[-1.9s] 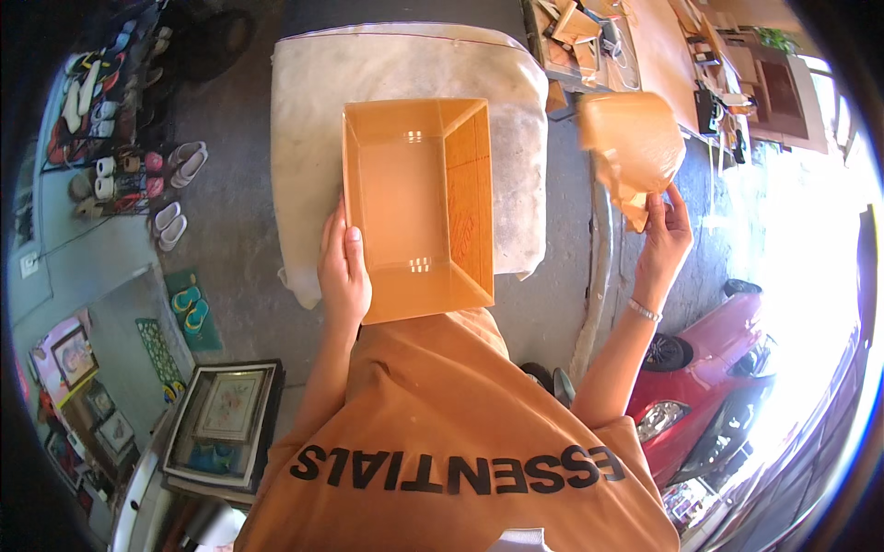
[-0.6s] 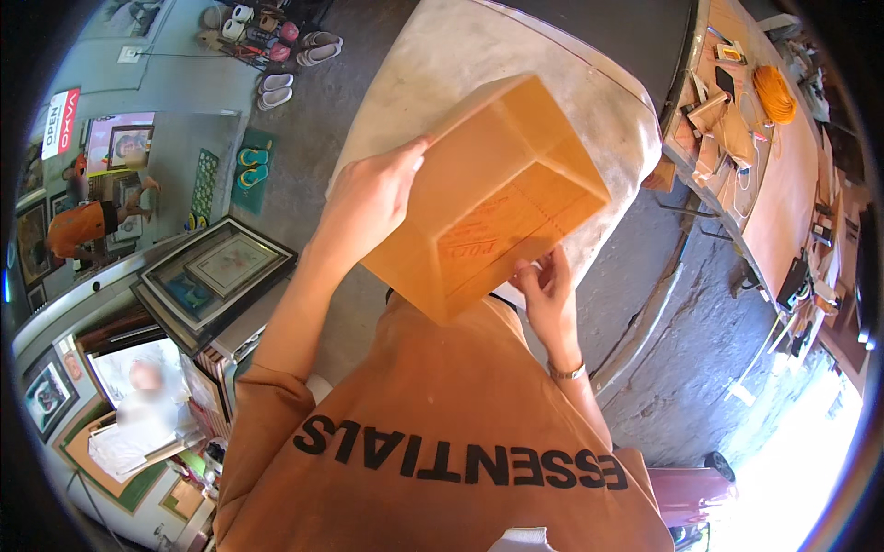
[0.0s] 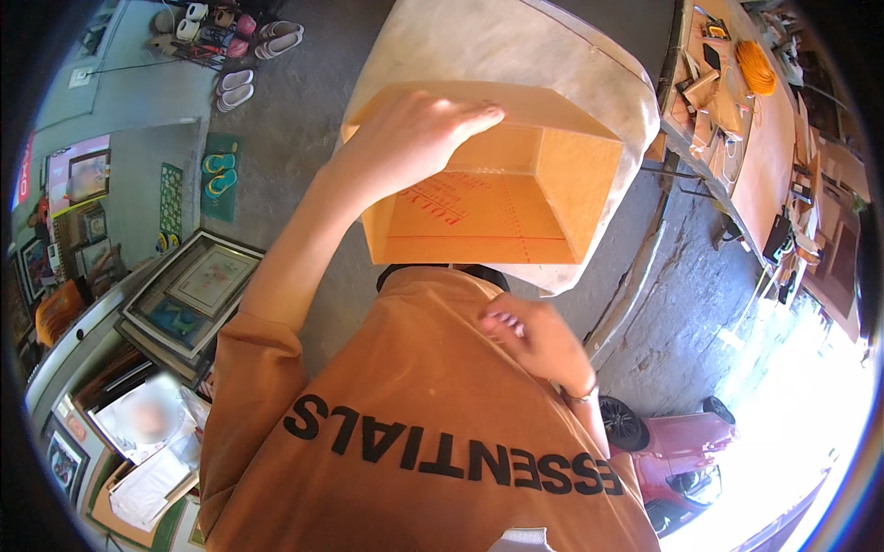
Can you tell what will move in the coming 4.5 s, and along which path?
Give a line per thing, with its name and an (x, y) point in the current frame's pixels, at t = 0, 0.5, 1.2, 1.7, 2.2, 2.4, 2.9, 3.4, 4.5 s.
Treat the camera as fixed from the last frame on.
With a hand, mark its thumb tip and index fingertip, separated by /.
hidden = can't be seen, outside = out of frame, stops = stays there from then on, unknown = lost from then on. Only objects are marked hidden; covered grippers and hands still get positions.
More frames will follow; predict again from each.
paper-covered acrylic box: (486, 177) (467, 126) (447, 108) (436, 109) (435, 110) (436, 111) (437, 111) (436, 111) (442, 119)
brown backing paper with red print: (470, 221) (468, 184) (406, 164) (412, 149) (408, 151) (410, 152) (406, 153) (405, 157) (420, 171)
left hand: (452, 128)/(490, 114) (474, 56)/(491, 49) (379, 221)/(391, 227) (387, 210)/(406, 209) (386, 211)/(411, 211) (386, 211)/(410, 211) (392, 215)/(406, 210) (389, 214)/(402, 209) (407, 204)/(414, 216)
right hand: (492, 317)/(496, 314) (474, 240)/(472, 231) (410, 196)/(413, 187) (393, 199)/(399, 200) (404, 203)/(395, 201) (405, 207)/(399, 203) (399, 202)/(397, 200) (396, 195)/(402, 195) (415, 185)/(424, 186)

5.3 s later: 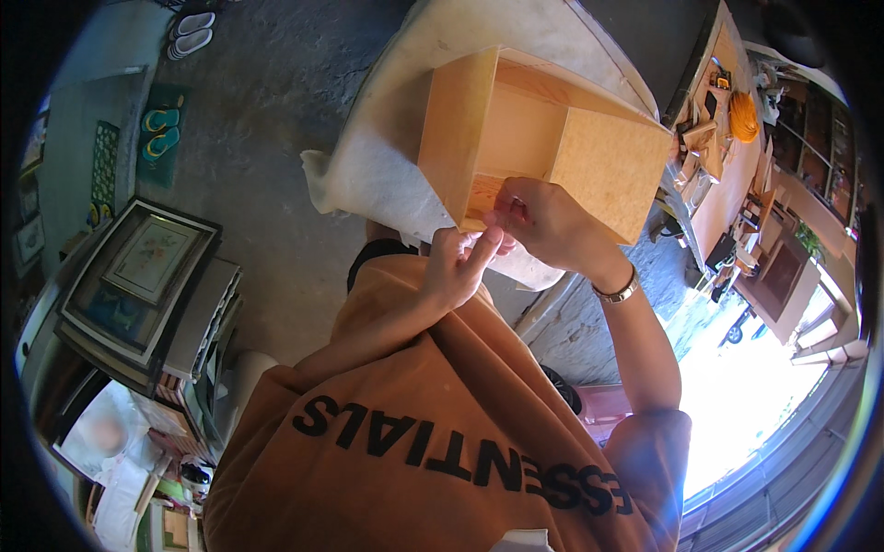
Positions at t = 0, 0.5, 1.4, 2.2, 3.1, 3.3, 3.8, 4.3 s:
paper-covered acrylic box: (536, 144) (535, 142) (536, 150) (539, 156) stops
brown backing paper with red print: (486, 200) (491, 202) (508, 204) (524, 203) stops
left hand: (499, 228)/(506, 245) (496, 227)/(506, 232) (559, 227)/(555, 241) (551, 241)/(547, 228) stops
right hand: (495, 216)/(507, 215) (499, 188)/(504, 184) (546, 223)/(561, 228) (541, 188)/(553, 192) (619, 228)/(618, 223) (612, 226)/(613, 219) (610, 238)/(619, 238) (618, 230)/(618, 220)

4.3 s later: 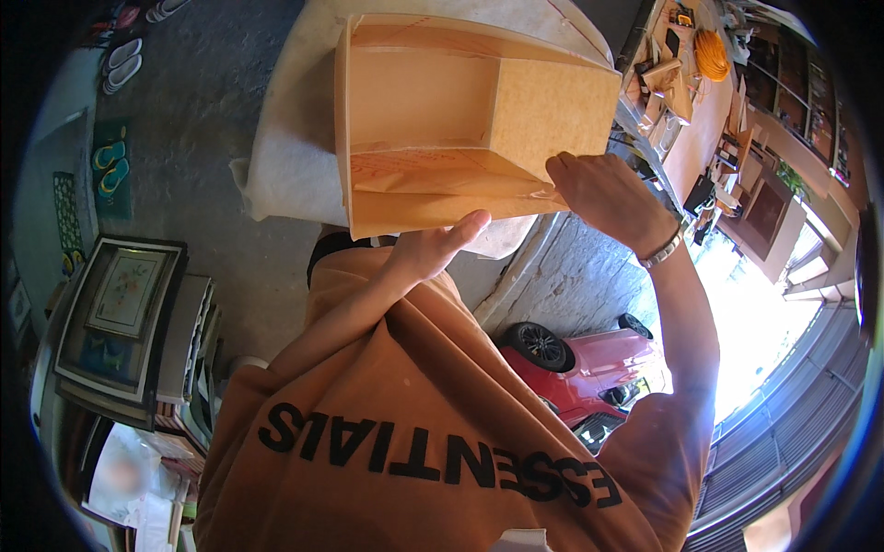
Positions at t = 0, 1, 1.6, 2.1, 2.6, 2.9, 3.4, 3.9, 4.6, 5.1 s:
brown backing paper with red print: (450, 179) (451, 176) (450, 173) (444, 171) (441, 164) (440, 157) (411, 169) (408, 168) (407, 147) (409, 130)
left hand: (485, 217)/(482, 206) (483, 216)/(479, 201) (480, 214)/(477, 192) (480, 214)/(474, 193) (483, 215)/(475, 184) (483, 213)/(478, 184) (485, 215)/(477, 183) (483, 214)/(478, 188) (486, 216)/(481, 201) (484, 219)/(479, 196)
right hand: (569, 191)/(567, 180) (544, 153)/(542, 154) (533, 167)/(531, 163) (505, 155)/(514, 148) (472, 121)/(469, 128) (487, 114)/(469, 117) (445, 176)/(462, 151) (436, 159)/(447, 163) (419, 121)/(421, 134) (424, 103)/(424, 115)

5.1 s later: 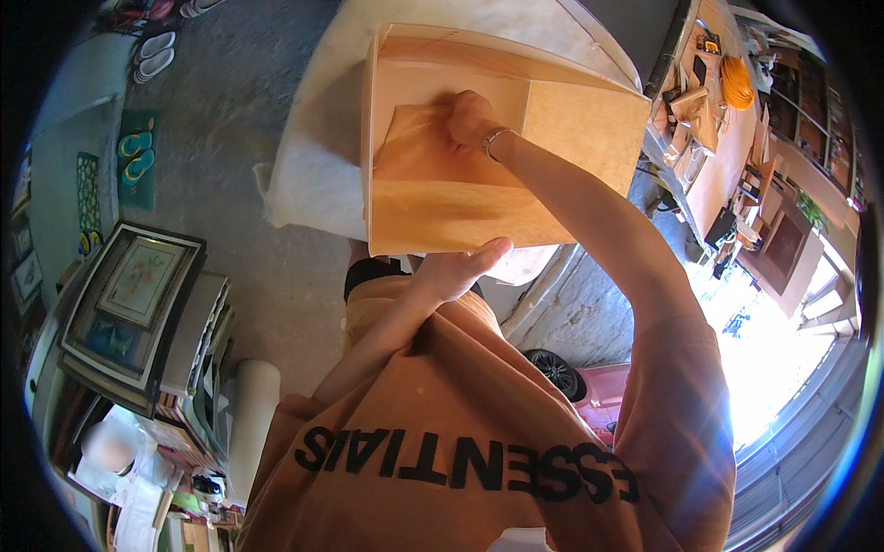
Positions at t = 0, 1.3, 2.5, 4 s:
paper-covered acrylic box: (490, 142) (486, 142) (489, 143) (468, 123)
brown backing paper with red print: (472, 54) (473, 55) (469, 54) (435, 33)
left hand: (505, 246)/(502, 222) (512, 247)/(505, 217) (510, 245)/(502, 231) (495, 209)/(505, 207)
right hand: (452, 122)/(452, 135) (479, 178)/(502, 155) (472, 141)/(476, 137) (447, 131)/(459, 123)

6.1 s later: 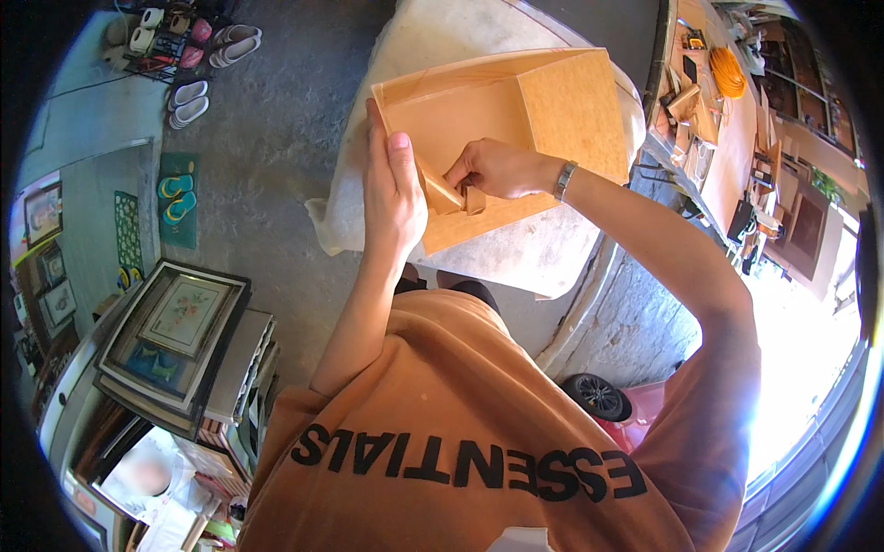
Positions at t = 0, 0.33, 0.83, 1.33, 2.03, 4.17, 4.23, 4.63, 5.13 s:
paper-covered acrylic box: (497, 141) (495, 132) (491, 134) (491, 140) (450, 129) (492, 174) (490, 175) (504, 178) (511, 165)
brown backing paper with red print: (449, 193) (451, 189) (457, 194) (653, 85) (742, 130) (705, 117) stops
brown backing paper with red print: hidden hidden hidden hidden hidden (516, 233) (514, 233) (491, 231) (461, 227)
left hand: (401, 130)/(381, 99) (402, 123)/(381, 91) (399, 124)/(377, 94) (385, 126)/(386, 108) (328, 143)/(337, 133) (385, 44)/(404, 43) (333, 92)/(352, 77) (380, 223)/(407, 182) (458, 272)/(382, 219)
right hand: (468, 186)/(447, 195) (477, 182)/(454, 192) (479, 184)/(456, 188) (701, 149)/(697, 121) (732, 146)/(740, 146) (577, 240)/(567, 225) (587, 223)/(582, 208) (566, 237)/(568, 222) (523, 243)/(520, 236)

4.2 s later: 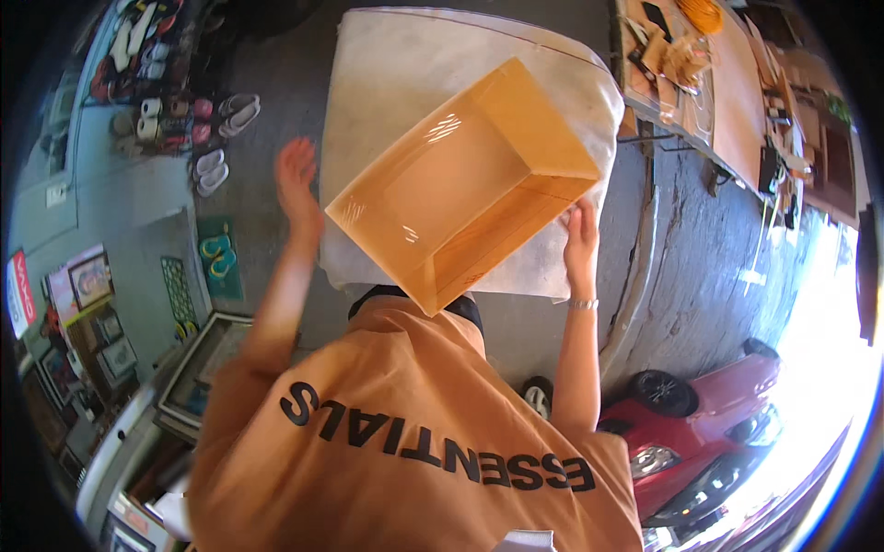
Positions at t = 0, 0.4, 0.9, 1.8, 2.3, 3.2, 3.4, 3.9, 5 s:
paper-covered acrylic box: (463, 186) (471, 187) (444, 174) (412, 185) (408, 185) (414, 182) (417, 180) (425, 175) (447, 174)
brown backing paper with red print: (500, 239) (469, 241) (410, 245) (390, 246) (393, 253) (397, 250) (394, 247) (419, 241) (446, 232)
left hand: (291, 152)/(309, 134) (349, 255)/(375, 212) (404, 287)/(351, 251) unknown
right hand: (573, 211)/(568, 197) (561, 231)/(562, 215) (453, 249)/(448, 242) (393, 264)/(400, 260) (395, 261)/(402, 257) (397, 248)/(409, 244) (398, 259)/(411, 253) (418, 222)/(423, 219) (467, 236)/(518, 236)

